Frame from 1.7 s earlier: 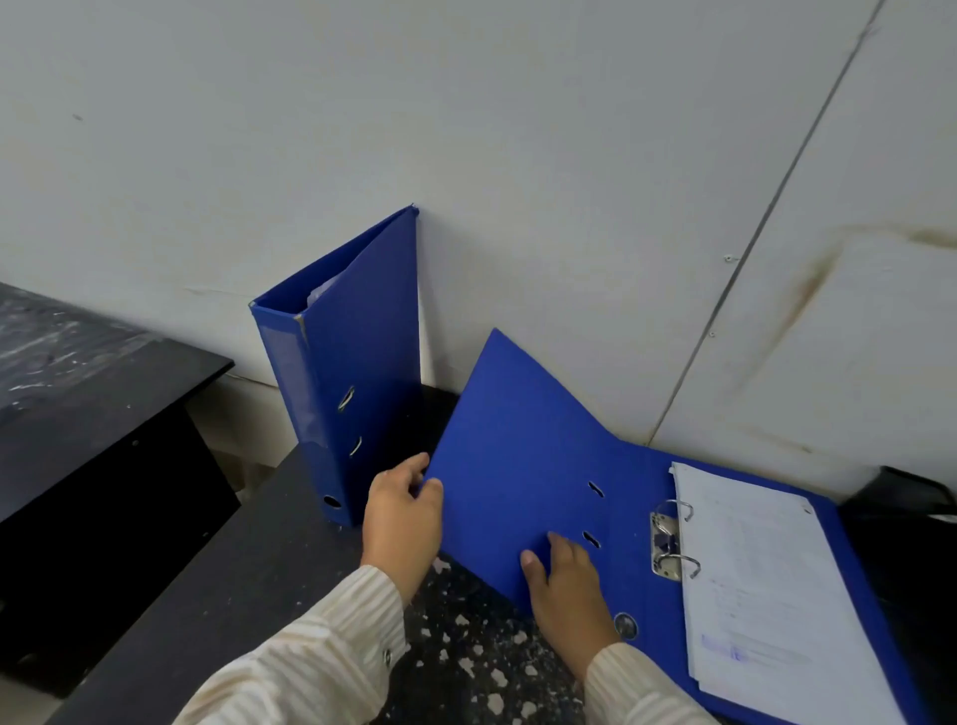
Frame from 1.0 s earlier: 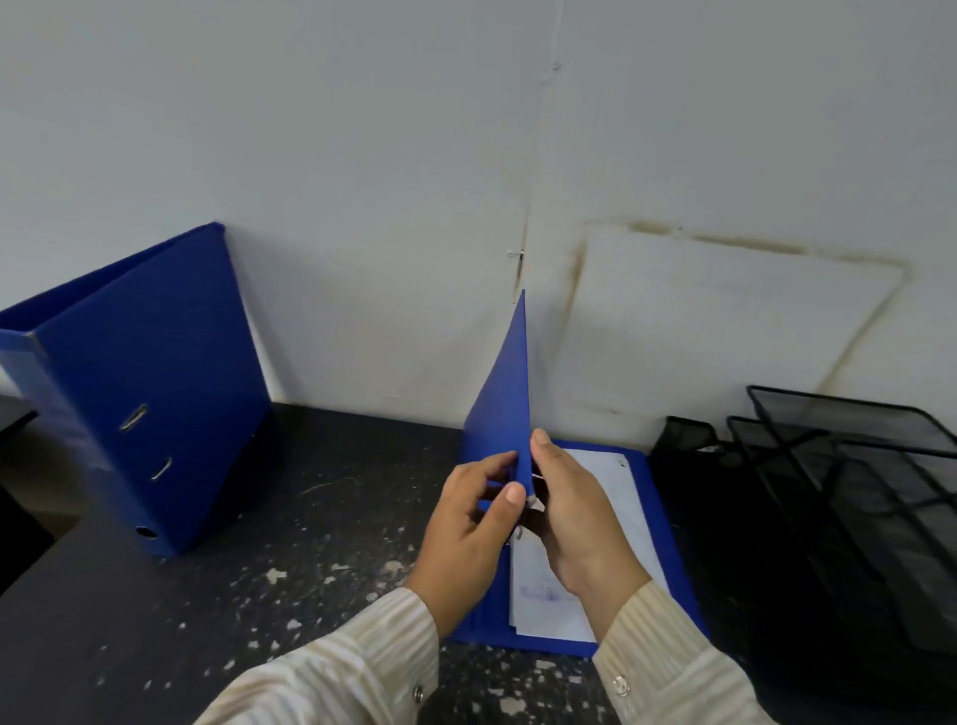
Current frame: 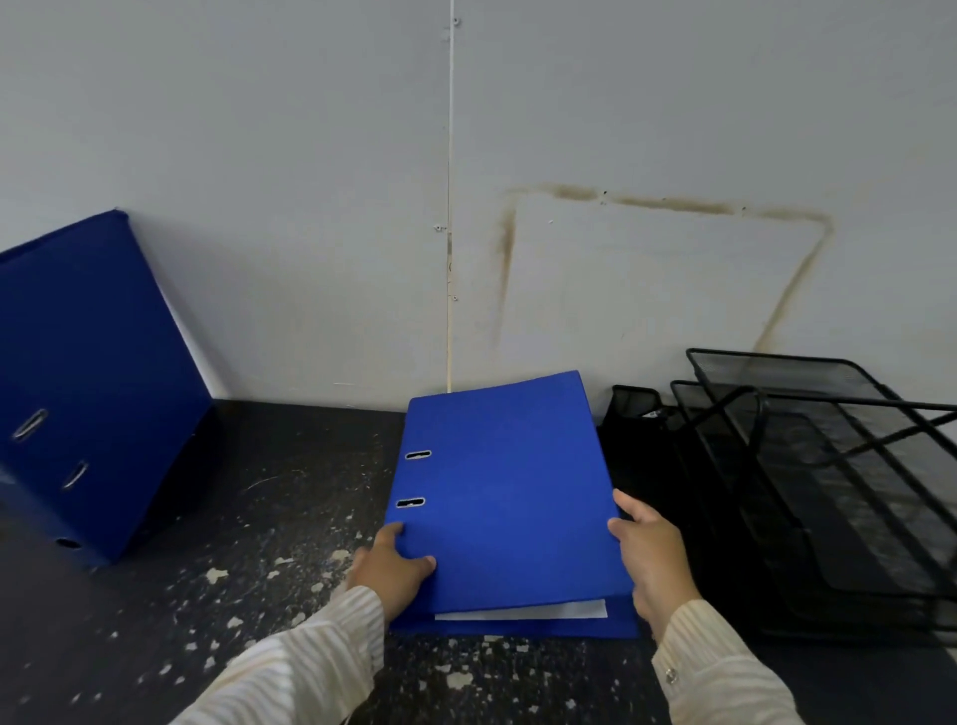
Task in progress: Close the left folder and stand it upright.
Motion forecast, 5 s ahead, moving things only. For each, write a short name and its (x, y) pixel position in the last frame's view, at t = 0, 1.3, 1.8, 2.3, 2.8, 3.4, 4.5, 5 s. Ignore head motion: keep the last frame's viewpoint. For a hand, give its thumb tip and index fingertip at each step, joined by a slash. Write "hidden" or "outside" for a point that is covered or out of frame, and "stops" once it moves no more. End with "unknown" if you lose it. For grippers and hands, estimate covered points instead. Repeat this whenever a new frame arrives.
left hand: (431, 552)/(399, 522) (417, 483)/(406, 489) (421, 433)/(419, 445) (424, 436)/(419, 448) (424, 435)/(417, 449) (428, 460)/(423, 452) (438, 494)/(411, 473) (439, 494)/(404, 475)
right hand: (611, 524)/(609, 491) (446, 503)/(458, 475) (442, 481)/(448, 449) (441, 481)/(448, 450) (438, 485)/(448, 452) (434, 522)/(444, 485) stops

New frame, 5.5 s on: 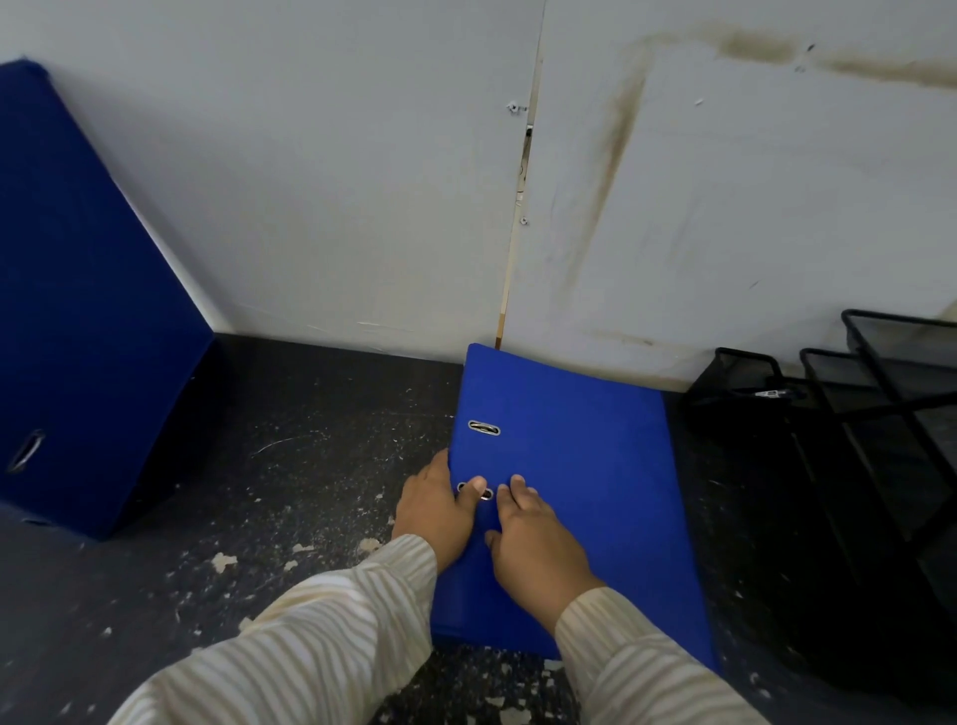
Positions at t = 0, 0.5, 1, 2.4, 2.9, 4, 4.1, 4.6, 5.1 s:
left hand: (478, 476)/(463, 457) (472, 471)/(459, 450) (480, 472)/(452, 450) (487, 416)/(457, 425) (485, 411)/(461, 420) (500, 415)/(460, 413) (500, 414)/(462, 413) (505, 482)/(477, 427) (494, 480)/(457, 474)
right hand: (487, 522)/(501, 474) (487, 523)/(501, 474) (488, 523)/(502, 475) (518, 467)/(513, 417) (515, 470)/(514, 417) (509, 473)/(514, 419) (511, 474)/(514, 421) (518, 519)/(514, 462) (504, 530)/(526, 489)

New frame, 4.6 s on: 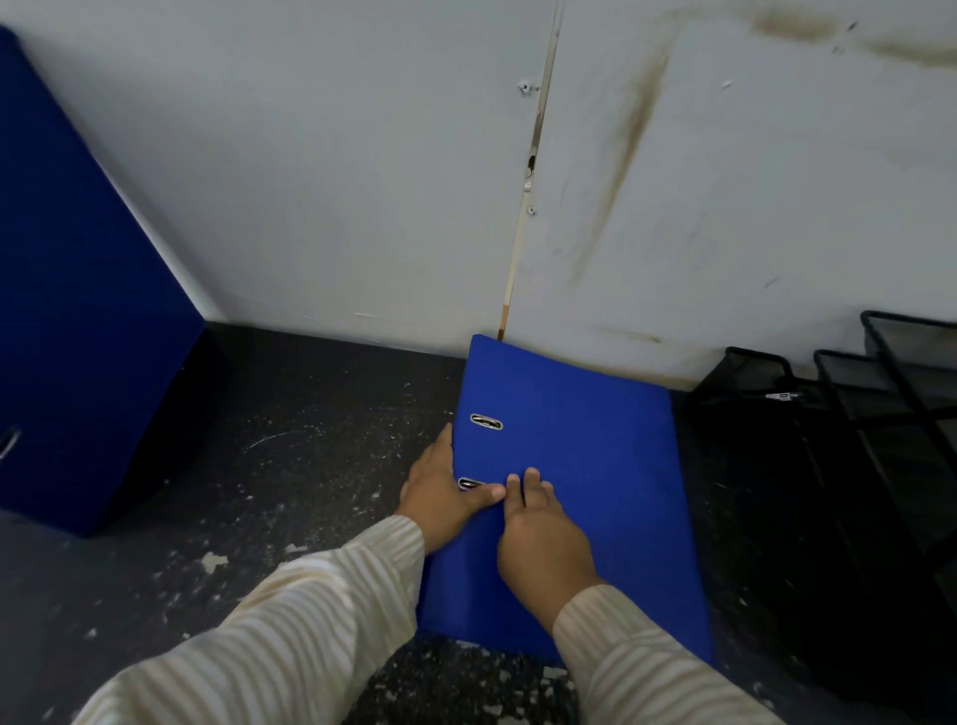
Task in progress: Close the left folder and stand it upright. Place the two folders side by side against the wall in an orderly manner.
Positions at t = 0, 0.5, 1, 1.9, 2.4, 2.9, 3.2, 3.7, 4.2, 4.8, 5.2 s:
blue binder with white spine label: (571, 501) (571, 505) (571, 504) (574, 505) (570, 516) (583, 551) (588, 584) (601, 701) outside outside outside
left hand: (506, 484)/(478, 426) (495, 481)/(456, 473) (491, 464)/(488, 475) (501, 436)/(491, 457) (493, 465)/(491, 472) (487, 546)/(472, 487) (462, 626)/(463, 507) outside/(447, 602) outside outside outside
right hand: (519, 522)/(516, 462) (505, 534)/(528, 490) (477, 523)/(531, 489) (478, 532)/(531, 489) (466, 542)/(538, 497) (427, 611)/(527, 504) (406, 663)/(535, 549) outside/(556, 694) outside outside outside/(420, 698)

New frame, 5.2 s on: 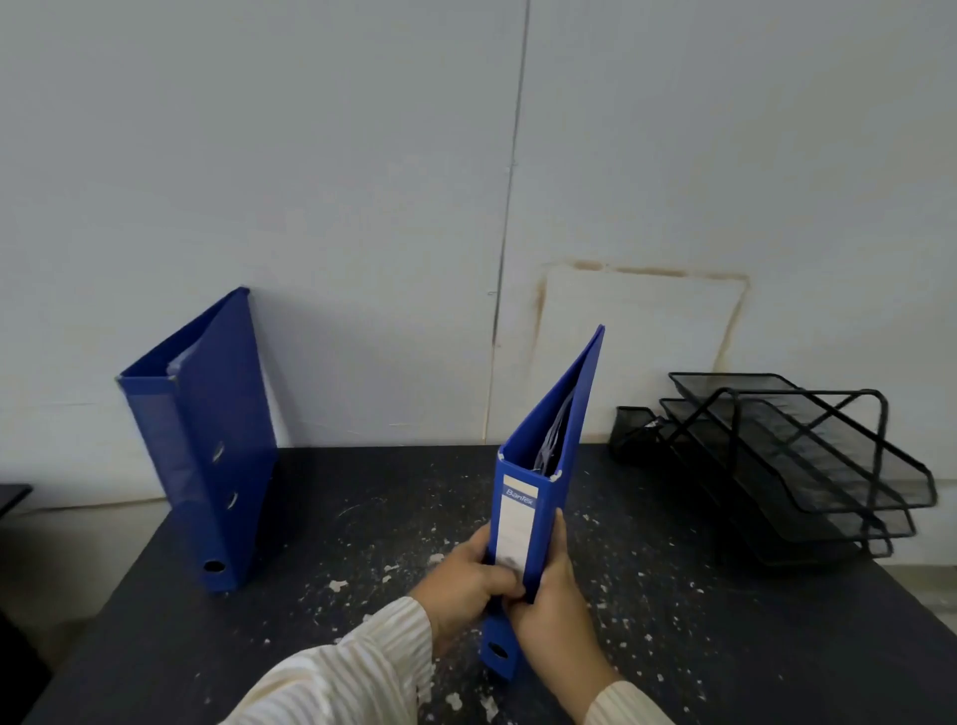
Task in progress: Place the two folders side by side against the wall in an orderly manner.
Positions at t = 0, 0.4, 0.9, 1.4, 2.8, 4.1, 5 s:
blue binder with white spine label: (535, 505) (404, 487) (299, 469) (301, 460) (210, 433) (211, 428) (217, 427)
plain blue binder: (206, 437) (206, 437) (206, 437) (206, 437) (235, 450) stops
left hand: (512, 599)/(534, 532) (394, 581)/(406, 509) (311, 549)/(308, 495) (310, 518)/(294, 462) (164, 398)/(162, 387) stops
right hand: (509, 565)/(526, 503) (377, 565)/(391, 488) (293, 543)/(307, 463) (301, 505)/(318, 408) (216, 419)/(210, 399) (217, 410)/(214, 388) (231, 407)/(223, 386)

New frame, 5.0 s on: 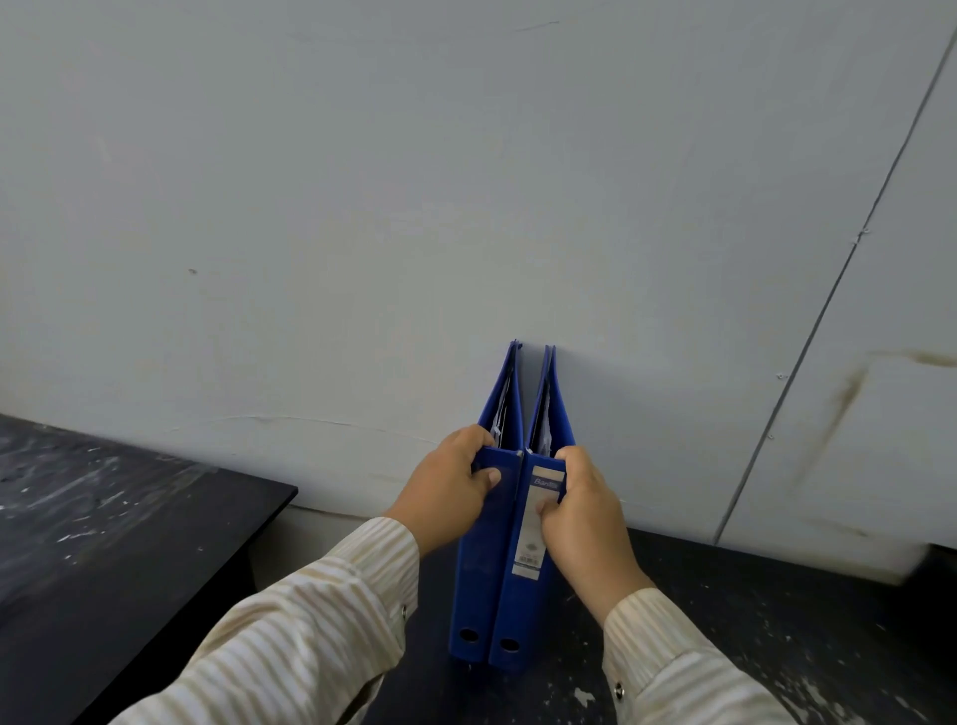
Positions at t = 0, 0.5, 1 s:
left hand: (493, 465)/(495, 457) (491, 464)/(493, 453) (500, 474)/(493, 394)
right hand: (543, 487)/(547, 466) (539, 489)/(541, 458) (540, 494)/(561, 420)

